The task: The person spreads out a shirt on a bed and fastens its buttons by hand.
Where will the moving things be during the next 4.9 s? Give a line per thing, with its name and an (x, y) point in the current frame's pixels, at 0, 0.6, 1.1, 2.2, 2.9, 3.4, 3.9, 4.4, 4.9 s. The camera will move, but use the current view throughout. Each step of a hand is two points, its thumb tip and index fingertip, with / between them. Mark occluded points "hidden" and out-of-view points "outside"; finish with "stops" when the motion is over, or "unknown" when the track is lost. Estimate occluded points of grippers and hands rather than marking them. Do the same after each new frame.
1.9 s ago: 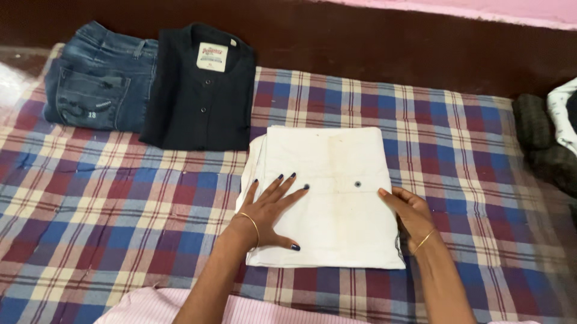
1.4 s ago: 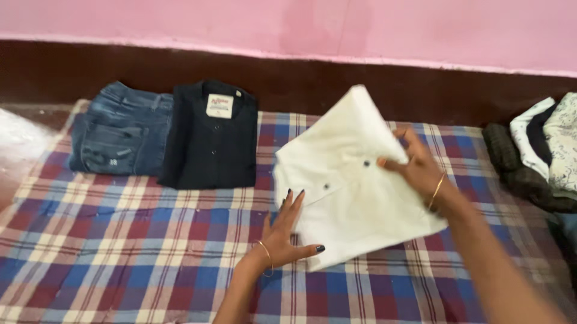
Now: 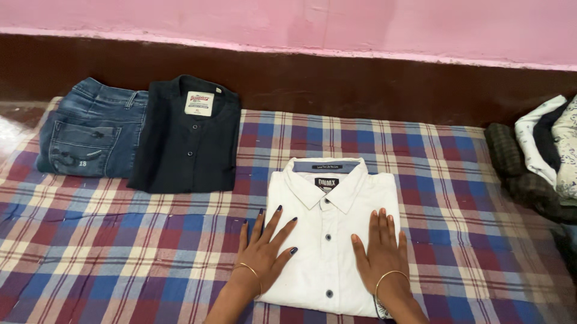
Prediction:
left hand: (291, 250)/(295, 219) (301, 236)/(300, 204) (317, 213)/(318, 194) (327, 214)/(324, 196) (336, 225)/(332, 197) (324, 219)/(333, 189) (327, 250)/(317, 221) (294, 212)/(282, 186) (283, 208)/(275, 180)
right hand: (355, 238)/(378, 213) (358, 227)/(369, 197) (353, 222)/(359, 207) (307, 170)/(297, 159) (346, 187)/(356, 163) (342, 197)/(349, 171) (340, 264)/(345, 231) (372, 220)/(388, 199) (373, 206)/(384, 184)

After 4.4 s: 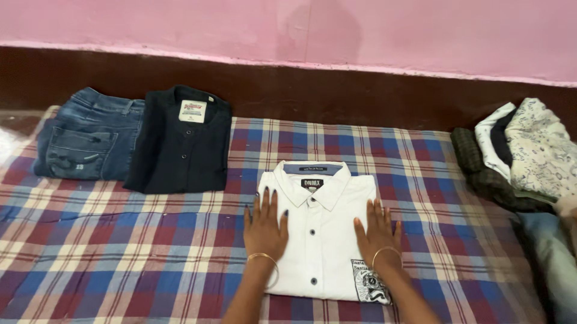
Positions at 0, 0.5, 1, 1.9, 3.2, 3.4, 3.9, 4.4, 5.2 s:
white button-up shirt: (317, 234) (317, 234) (320, 230) (179, 132) (193, 133) stops
cream patterned shirt: (543, 148) (543, 148) (543, 148) (543, 148) (543, 148) (543, 148) (527, 155) (352, 191) (338, 223)
left hand: (284, 215)/(273, 192) (274, 213)/(266, 187) (275, 245)/(272, 214) (152, 157)/(138, 117) (380, 216)/(377, 194) (434, 214)/(435, 196) (462, 167)/(453, 156) (324, 192)/(314, 186) (288, 218)/(279, 196)
right hand: (357, 221)/(371, 201) (358, 208)/(367, 188) (361, 239)/(365, 214) (233, 152)/(244, 117) (483, 190)/(484, 182) (532, 181)/(546, 162) (502, 188)/(506, 166) (343, 237)/(327, 224) (387, 211)/(389, 192)

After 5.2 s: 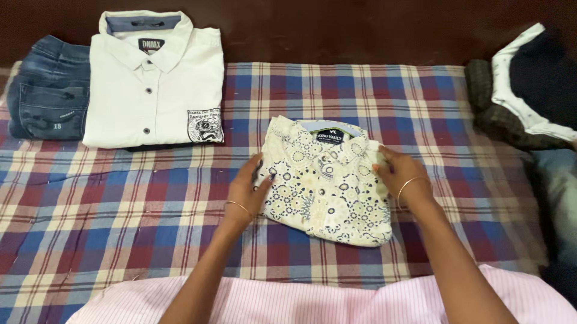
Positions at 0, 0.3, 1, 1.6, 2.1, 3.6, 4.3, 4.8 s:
cream patterned shirt: (326, 184) (325, 191) (317, 199) (316, 200) (312, 201) (368, 154) (318, 180) (303, 150)
left hand: (269, 178)/(259, 156) (267, 186)/(261, 171) (260, 175)/(261, 165) (273, 187)/(277, 177) (270, 181)/(266, 177) (158, 27)/(163, 25) (220, 75)/(216, 72) (228, 152)/(229, 157)
right hand: (375, 168)/(378, 149) (368, 175)/(373, 161) (353, 165)/(354, 146) (332, 182)/(327, 157) (326, 187)/(319, 173) outside (419, 73)/(424, 75) (385, 141)/(387, 141)

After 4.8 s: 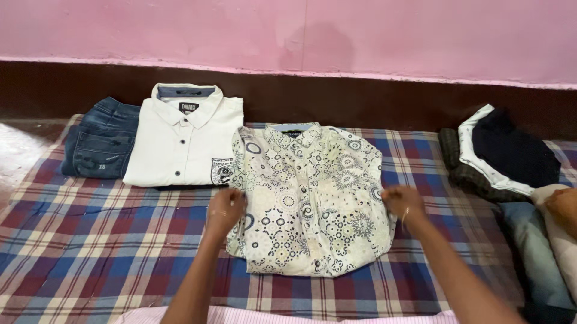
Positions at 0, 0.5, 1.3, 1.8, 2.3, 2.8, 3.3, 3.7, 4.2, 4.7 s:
cream patterned shirt: (309, 200) (307, 203) (300, 197) (302, 196) (298, 197) (298, 195) (303, 193) (309, 188) (308, 175) (310, 183)
left hand: (243, 200)/(243, 205) (263, 226)/(252, 214) (311, 235)/(310, 228) (292, 222)/(293, 218) (293, 221)/(292, 217) (292, 220)/(291, 218) (285, 220)/(271, 204) (269, 190)/(268, 192) (294, 219)/(291, 200) (267, 219)/(269, 213)
right hand: (381, 195)/(383, 194) (363, 213)/(364, 202) (360, 221)/(363, 224) (433, 194)/(451, 187) (396, 224)/(409, 209) (347, 232)/(348, 220) (401, 192)/(410, 188) (397, 187)/(402, 175) (353, 212)/(356, 201) (359, 213)/(364, 212)

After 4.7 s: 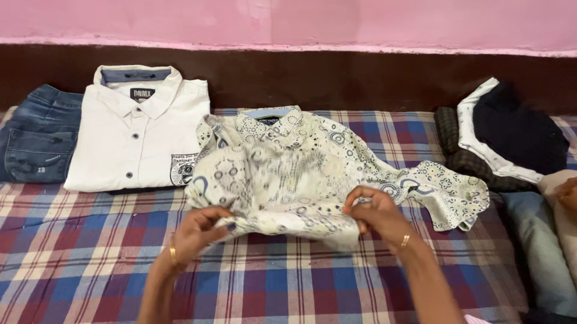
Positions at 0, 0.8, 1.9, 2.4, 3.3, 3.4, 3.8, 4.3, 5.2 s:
cream patterned shirt: (284, 180) (277, 194) (296, 199) (298, 213) (308, 214) (309, 213) (311, 209) (312, 205) (308, 205)
left hand: (236, 223)/(239, 216) (242, 217)/(231, 198) (313, 269)/(310, 267) (288, 269)/(292, 257) (246, 237)/(253, 221) (246, 241)/(253, 226) (260, 253)/(257, 223) (244, 234)/(241, 193) (219, 222)/(214, 198)
right hand: (341, 213)/(346, 212) (343, 208)/(341, 210) (386, 239)/(395, 240) (338, 245)/(339, 224) (264, 260)/(263, 249) (291, 248)/(285, 243) (341, 216)/(337, 197) (292, 255)/(287, 244) (307, 247)/(305, 236)

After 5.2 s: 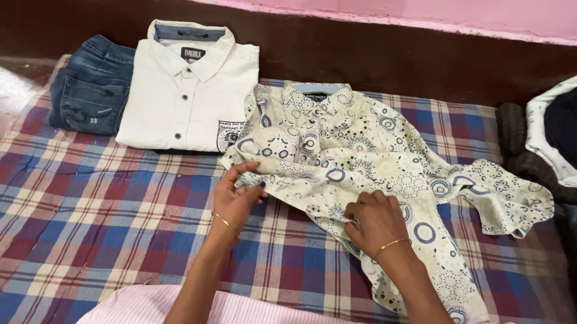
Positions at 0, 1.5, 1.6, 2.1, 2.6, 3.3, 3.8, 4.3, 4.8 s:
cream patterned shirt: (356, 184) (341, 199) (346, 199) (354, 199) (361, 197) (368, 192) (356, 195) (355, 200) (345, 196)
left hand: (264, 190)/(260, 165) (297, 240)/(313, 218) (284, 210)/(289, 196) (267, 207)/(268, 192) (279, 197)/(278, 170) (290, 224)/(300, 207) (214, 187)/(208, 176) (161, 199)/(152, 187) (168, 182)/(158, 166)
right hand: (349, 226)/(348, 215) (408, 213)/(411, 202) (362, 201)/(369, 185) (331, 225)/(327, 216) (370, 197)/(373, 171) (352, 188)/(346, 188) (335, 200)/(334, 193) (308, 226)/(309, 218) (299, 237)/(298, 221)

